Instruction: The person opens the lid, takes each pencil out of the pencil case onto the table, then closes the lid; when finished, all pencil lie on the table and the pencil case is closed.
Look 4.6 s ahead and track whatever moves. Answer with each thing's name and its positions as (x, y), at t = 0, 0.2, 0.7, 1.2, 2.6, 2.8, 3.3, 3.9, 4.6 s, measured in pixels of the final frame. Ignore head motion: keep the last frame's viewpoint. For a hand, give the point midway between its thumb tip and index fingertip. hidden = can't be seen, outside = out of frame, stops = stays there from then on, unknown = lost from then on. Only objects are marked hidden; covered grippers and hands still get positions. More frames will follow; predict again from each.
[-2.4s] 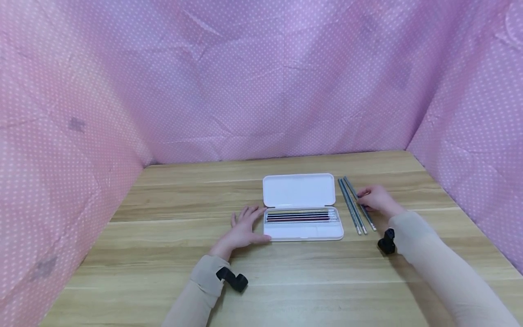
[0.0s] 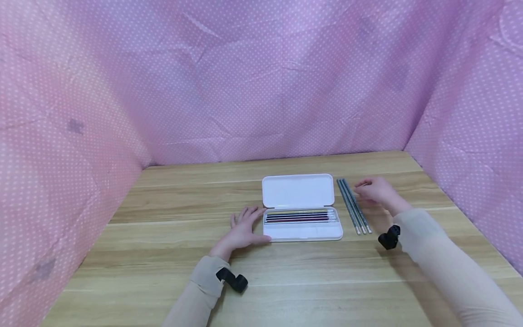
right hand: (356, 190) (349, 186) (323, 196) (304, 206) (295, 217) (296, 218) stops

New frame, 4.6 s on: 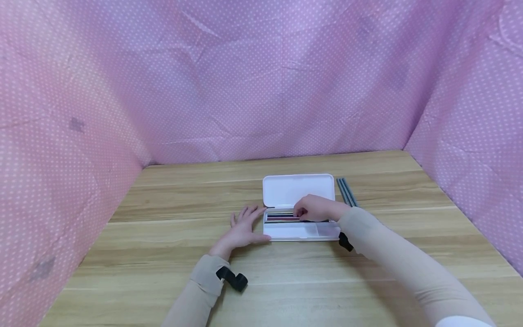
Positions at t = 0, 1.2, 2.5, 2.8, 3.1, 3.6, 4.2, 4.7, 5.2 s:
red pencil: (291, 218) (317, 204) (357, 196) (362, 195) (364, 197) (362, 201) (361, 203) stops
right hand: (297, 221) (313, 203) (355, 194) (356, 194) (360, 194) (359, 198) stops

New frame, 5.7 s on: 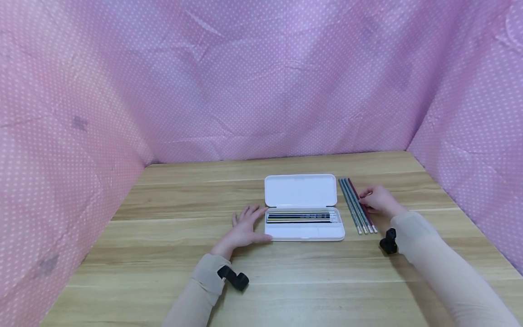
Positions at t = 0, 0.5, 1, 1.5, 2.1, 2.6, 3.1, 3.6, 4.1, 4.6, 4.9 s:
black striped pencil: (301, 216) (301, 216) (301, 216) (301, 216) (301, 216) (301, 216) (301, 216) (290, 214) (289, 215) (290, 217) (292, 218)
right hand: (361, 202) (361, 196) (344, 188) (320, 195) (295, 213) (293, 221) (293, 222) stops

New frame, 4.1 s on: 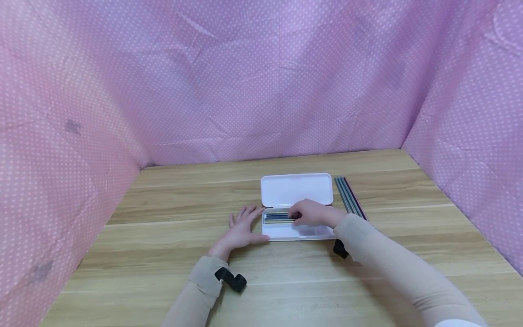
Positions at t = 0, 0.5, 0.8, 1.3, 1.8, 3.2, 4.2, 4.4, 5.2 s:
black striped pencil: (282, 217) (283, 220) (285, 221) (294, 218) (301, 208) (351, 197) (368, 202) (367, 201) (362, 204)
right hand: (290, 225) (291, 223) (292, 224) (291, 220) (294, 205) (345, 192) (364, 198) stops

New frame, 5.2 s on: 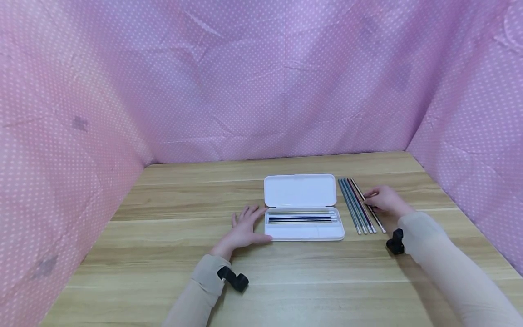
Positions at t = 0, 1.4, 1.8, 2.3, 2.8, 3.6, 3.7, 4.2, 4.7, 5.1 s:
dark blue striped pencil: (301, 218) (301, 218) (301, 218) (301, 218) (301, 218) (301, 218) (301, 218) (285, 220) stops
right hand: (366, 202) (364, 203) (364, 199) (346, 190) (320, 198) (292, 219) (291, 220) (291, 223) stops

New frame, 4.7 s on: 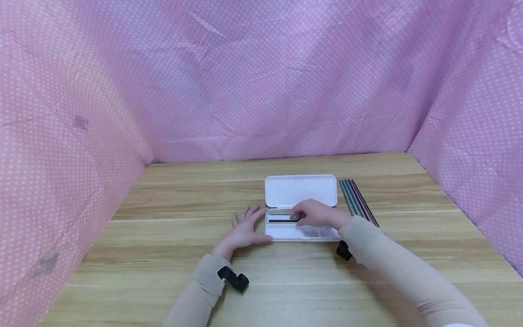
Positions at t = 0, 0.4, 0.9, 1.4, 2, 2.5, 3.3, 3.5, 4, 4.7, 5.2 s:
dark blue striped pencil: (288, 221) (289, 220) (299, 213) (308, 206) (326, 207) (342, 207) (367, 204) (373, 200) (379, 203) (375, 204) (373, 206)
right hand: (293, 225) (294, 226) (292, 218) (298, 202) (316, 200) (331, 197) (358, 195) (366, 191) (371, 195) (370, 199) (369, 200)

